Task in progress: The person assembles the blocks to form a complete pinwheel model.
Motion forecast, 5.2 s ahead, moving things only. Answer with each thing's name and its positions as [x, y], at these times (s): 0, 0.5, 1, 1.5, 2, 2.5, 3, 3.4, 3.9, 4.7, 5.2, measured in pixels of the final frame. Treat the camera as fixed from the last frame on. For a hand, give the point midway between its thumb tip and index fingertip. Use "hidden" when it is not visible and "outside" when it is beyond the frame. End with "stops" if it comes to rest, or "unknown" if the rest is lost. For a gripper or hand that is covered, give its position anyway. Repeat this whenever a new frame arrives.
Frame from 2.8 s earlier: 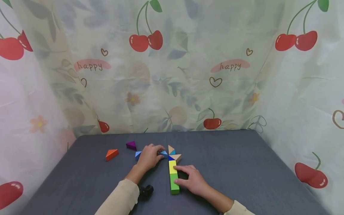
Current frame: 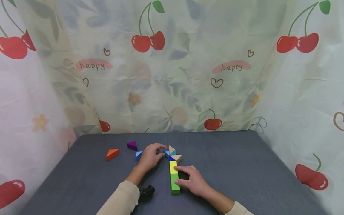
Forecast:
purple triangular block: [132, 145] [132, 145] [132, 145] [132, 145] [133, 144] [134, 146] [136, 146] [136, 143] [142, 137] [153, 142] [158, 149]
left hand: [166, 149] [159, 144] [147, 138] [138, 138] [137, 141] [137, 143] [137, 144] [137, 140] [144, 136] [155, 140] [160, 146]

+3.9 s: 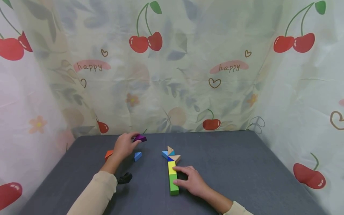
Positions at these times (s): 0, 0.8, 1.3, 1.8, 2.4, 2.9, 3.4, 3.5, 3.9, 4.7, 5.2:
purple triangular block: [140, 138] [152, 143] [156, 149] [158, 154] [160, 155] stops
left hand: [142, 136] [153, 141] [158, 147] [160, 151] [161, 153] [163, 152] [163, 152] stops

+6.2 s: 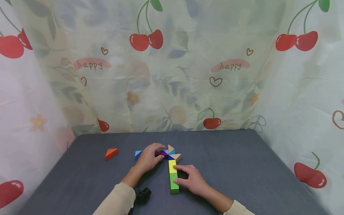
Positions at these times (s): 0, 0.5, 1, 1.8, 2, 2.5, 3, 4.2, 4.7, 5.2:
small light blue triangular block: [138, 154] hidden hidden [138, 154] [138, 154] [138, 154] [139, 154] [151, 156] [158, 160] [162, 162]
left hand: [165, 150] [158, 147] [149, 148] [140, 153] [140, 152] [140, 153] [140, 154] [152, 155] [159, 159] [164, 161]

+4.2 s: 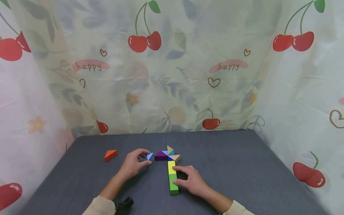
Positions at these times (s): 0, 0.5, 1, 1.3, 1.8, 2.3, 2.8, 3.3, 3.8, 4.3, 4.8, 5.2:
small light blue triangular block: [150, 156] [157, 160] [161, 163] [161, 162] [162, 162] [164, 160] stops
left hand: [151, 156] [158, 160] [163, 162] [162, 162] [163, 162] [164, 160] [164, 159] [164, 159] [163, 156] stops

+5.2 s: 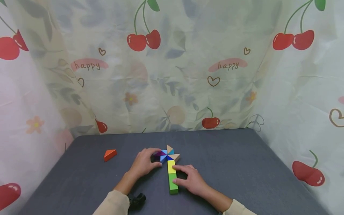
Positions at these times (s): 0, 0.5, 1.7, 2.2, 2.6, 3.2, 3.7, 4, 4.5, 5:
orange triangular block: [110, 155] [110, 155] hidden [112, 153] [111, 153] [111, 153] [111, 153] [113, 153] [118, 150] [127, 147]
left hand: [162, 155] [156, 152] [128, 152] [119, 151] [116, 151] [112, 150] [111, 150] [113, 151] [119, 148] [128, 145]

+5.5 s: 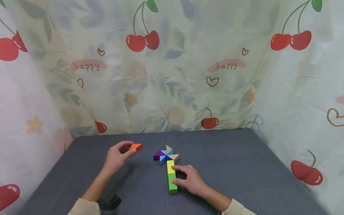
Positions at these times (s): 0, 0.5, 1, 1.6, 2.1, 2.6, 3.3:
orange triangular block: [137, 148] [148, 156] [156, 164] [156, 167] [158, 168] [160, 167] [162, 165]
left hand: [136, 145] [147, 153] [156, 162] [156, 165] [156, 167] [160, 168] [162, 166]

